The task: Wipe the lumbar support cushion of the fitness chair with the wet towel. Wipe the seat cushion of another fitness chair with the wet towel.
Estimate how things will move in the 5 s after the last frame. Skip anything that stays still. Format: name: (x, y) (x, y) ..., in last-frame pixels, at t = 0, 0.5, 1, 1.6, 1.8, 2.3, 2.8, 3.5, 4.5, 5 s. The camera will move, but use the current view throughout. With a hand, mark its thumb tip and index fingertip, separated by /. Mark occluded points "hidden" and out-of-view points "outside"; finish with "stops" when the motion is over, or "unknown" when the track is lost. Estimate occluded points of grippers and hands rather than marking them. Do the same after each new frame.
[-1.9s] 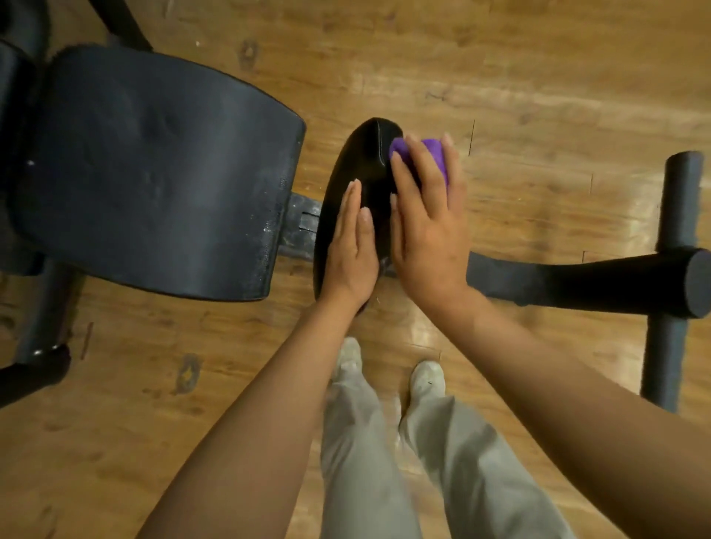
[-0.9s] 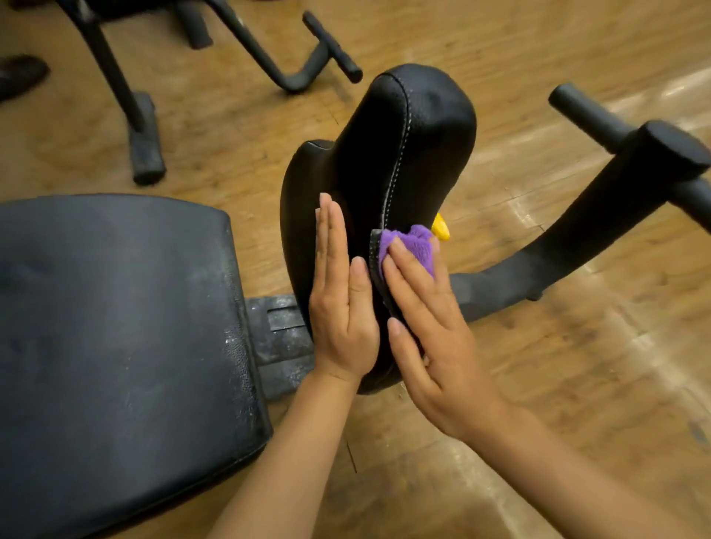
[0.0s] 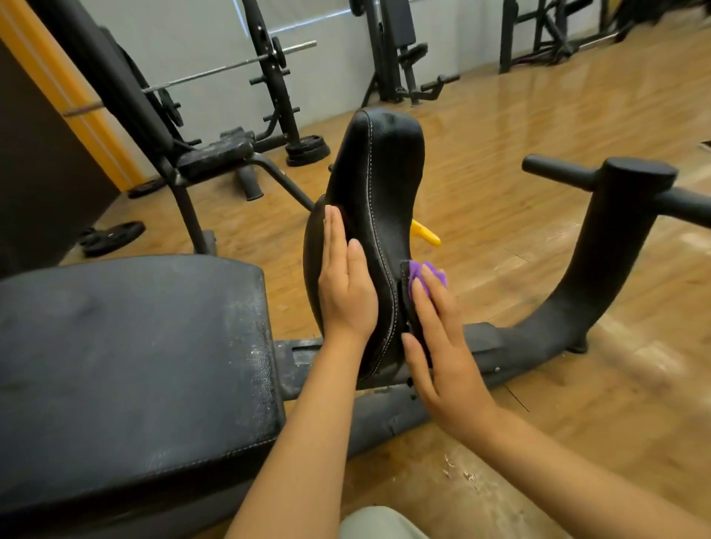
purple towel: (425, 280) (425, 302) (424, 276) (428, 274) (414, 351) (391, 221) (423, 288) (389, 243) hidden outside
left hand: (350, 241)/(330, 207) (353, 242)/(331, 210) (361, 303)/(346, 252) (363, 296)/(350, 249) (360, 301)/(348, 251) (360, 301)/(345, 251) (361, 298)/(347, 251) (363, 297)/(350, 255) unknown
right hand: (403, 325)/(412, 273) (390, 337)/(413, 290) (395, 312)/(415, 272) (402, 305)/(424, 271) (364, 365)/(408, 342) (390, 246)/(393, 221) (394, 331)/(411, 284) (392, 274)/(384, 255) unknown

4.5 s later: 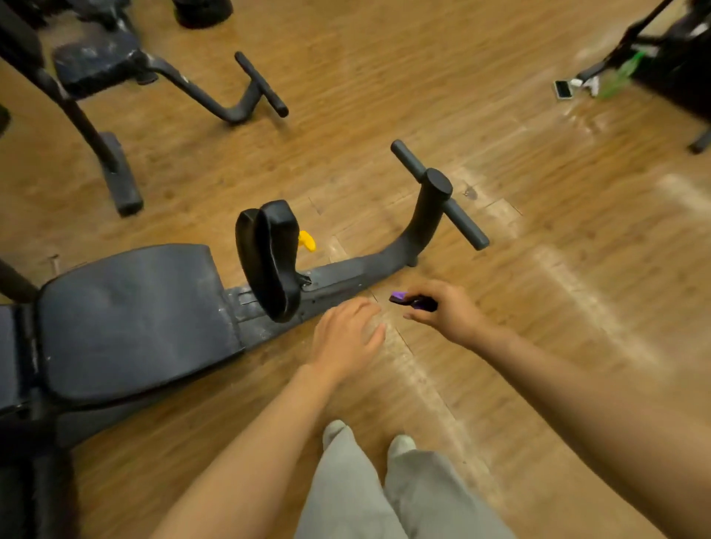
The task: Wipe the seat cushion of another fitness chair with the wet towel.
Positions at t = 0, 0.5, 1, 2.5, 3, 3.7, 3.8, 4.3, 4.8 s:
purple towel: (411, 300) (404, 224) (359, 113) outside outside outside outside (57, 8) (41, 45)
left hand: (383, 322)/(380, 305) (372, 225)/(368, 218) (337, 127)/(334, 126) outside/(169, 2) outside outside/(79, 8) outside/(73, 9) (67, 20)/(60, 34) (76, 49)/(65, 59)
right hand: (407, 316)/(405, 299) (399, 231)/(397, 223) (357, 119)/(356, 114) outside outside outside outside (59, 6)/(58, 11) (45, 42)/(44, 52)

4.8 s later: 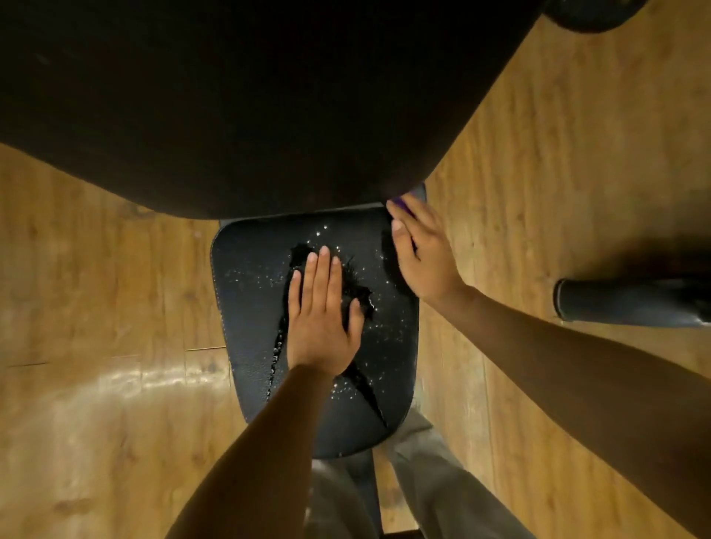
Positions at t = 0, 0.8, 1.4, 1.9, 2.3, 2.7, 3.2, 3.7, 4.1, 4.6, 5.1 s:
purple towel: (399, 209) (412, 286) (403, 251) (412, 374) (403, 258) (405, 336) (399, 329) (385, 249) (393, 390) (357, 396) (342, 395)
left hand: (353, 299)/(330, 259) (344, 301)/(328, 261) (342, 302)/(328, 262) (342, 300)/(328, 262) (341, 300)/(329, 262) (342, 300)/(328, 262) (342, 299)/(329, 263) (340, 299)/(329, 263) (339, 299)/(331, 264) (326, 301)/(330, 263) (311, 304)/(325, 271)
right hand: (392, 226)/(389, 208) (404, 278)/(413, 243) (388, 239)/(405, 210) (385, 392)/(390, 353) (388, 263)/(398, 225) (390, 375)/(375, 332) (381, 372)/(366, 330) (378, 259)/(374, 222) (363, 416)/(353, 379) (315, 419)/(327, 380) (303, 421)/(313, 384)

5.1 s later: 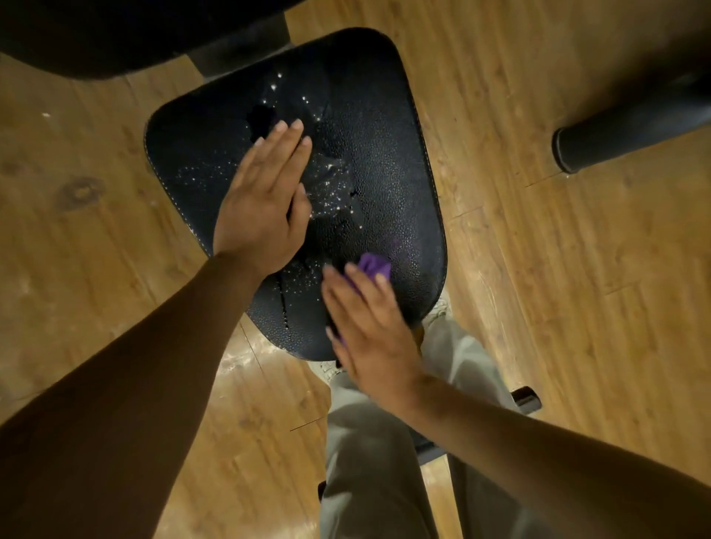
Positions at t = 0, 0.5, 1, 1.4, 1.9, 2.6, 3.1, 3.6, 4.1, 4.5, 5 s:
purple towel: (368, 278) (409, 210) (364, 143) (367, 242) (360, 113) (360, 45) (307, 66) (340, 79) (331, 81) (126, 130) (195, 116)
left hand: (297, 181)/(300, 134) (293, 182)/(298, 134) (293, 182)/(297, 138) (293, 182)/(295, 138) (294, 187)/(297, 139) (287, 187)/(268, 150) (287, 184)/(268, 151) (286, 255)/(237, 236) (285, 262)/(239, 240) stops
right hand: (333, 320)/(331, 276) (377, 239)/(383, 188) (354, 164)/(349, 118) (366, 292)/(337, 253) (353, 175)/(331, 129) (368, 87)/(330, 46) (324, 107)/(283, 66) (335, 112)/(323, 45) (322, 111)/(311, 59) (161, 158)/(113, 144) (208, 148)/(164, 103)

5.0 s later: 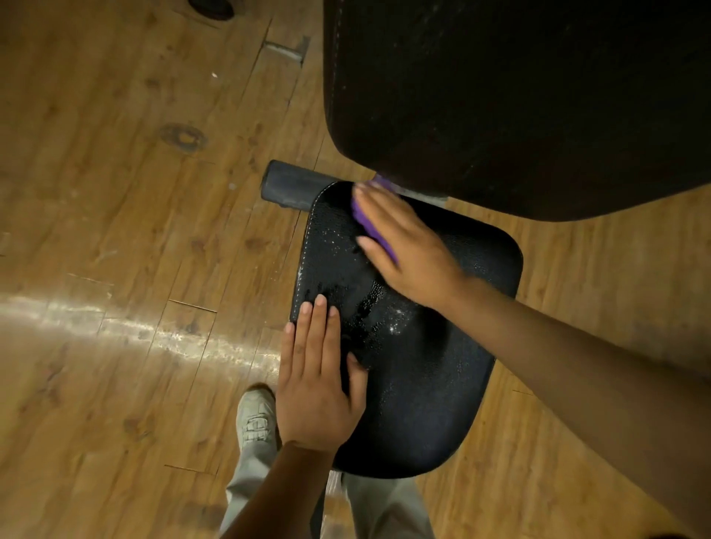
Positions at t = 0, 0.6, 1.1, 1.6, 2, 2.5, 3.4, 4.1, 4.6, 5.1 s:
purple towel: (373, 211) (411, 302) (411, 324) (305, 199) (415, 383) (376, 311) (324, 420) (309, 413) (333, 385) (307, 234)
left hand: (345, 350)/(326, 307) (345, 351)/(326, 308) (344, 352)/(327, 308) (342, 351)/(328, 310) (339, 352)/(328, 311) (328, 358)/(330, 318) (299, 360)/(317, 324) (292, 359)/(313, 324) (297, 418)/(276, 371) (299, 416)/(280, 368)
right hand: (363, 235)/(360, 188) (412, 332)/(393, 301) (423, 357)/(398, 325) (307, 225)/(295, 198) (434, 416)/(398, 395) (378, 343)/(367, 307) (343, 453)/(307, 438) (330, 430)/(301, 408) (343, 420)/(322, 384) (321, 260)/(309, 224)

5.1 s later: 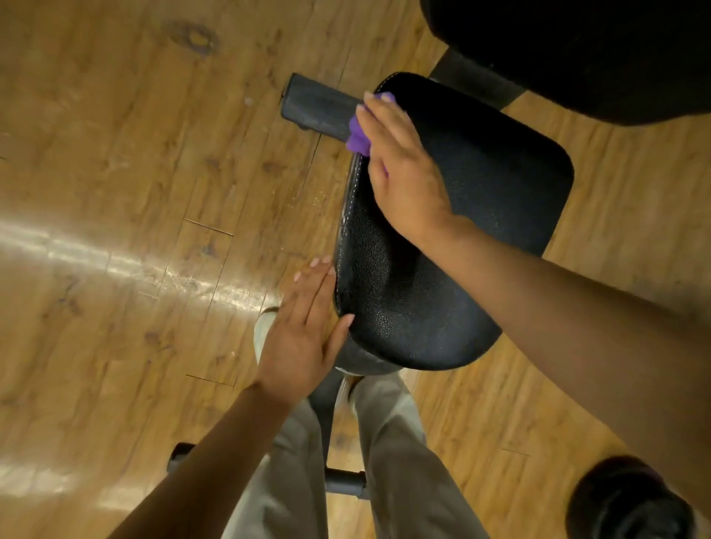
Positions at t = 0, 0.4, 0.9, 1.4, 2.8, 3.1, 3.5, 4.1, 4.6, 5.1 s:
purple towel: (367, 127) (355, 272) (359, 255) (416, 239) (533, 279) (560, 185) (520, 297) (510, 313) (524, 279) (490, 341)
left hand: (349, 308)/(329, 266) (357, 322)/(329, 268) (359, 324)/(327, 267) (369, 338)/(336, 263) (545, 194)/(548, 156) (538, 193)/(544, 156) (538, 200)/(547, 157) (537, 202)/(551, 156) (538, 200)/(551, 154) (537, 220)/(549, 169)
right hand: (380, 156)/(368, 118) (370, 309)/(341, 285) (377, 292)/(351, 263) (428, 265)/(420, 230) (532, 281)/(544, 262) (565, 188)/(567, 174) (521, 298)/(522, 281) (510, 317)/(518, 298) (532, 276)/(532, 264) (500, 335)/(498, 327)

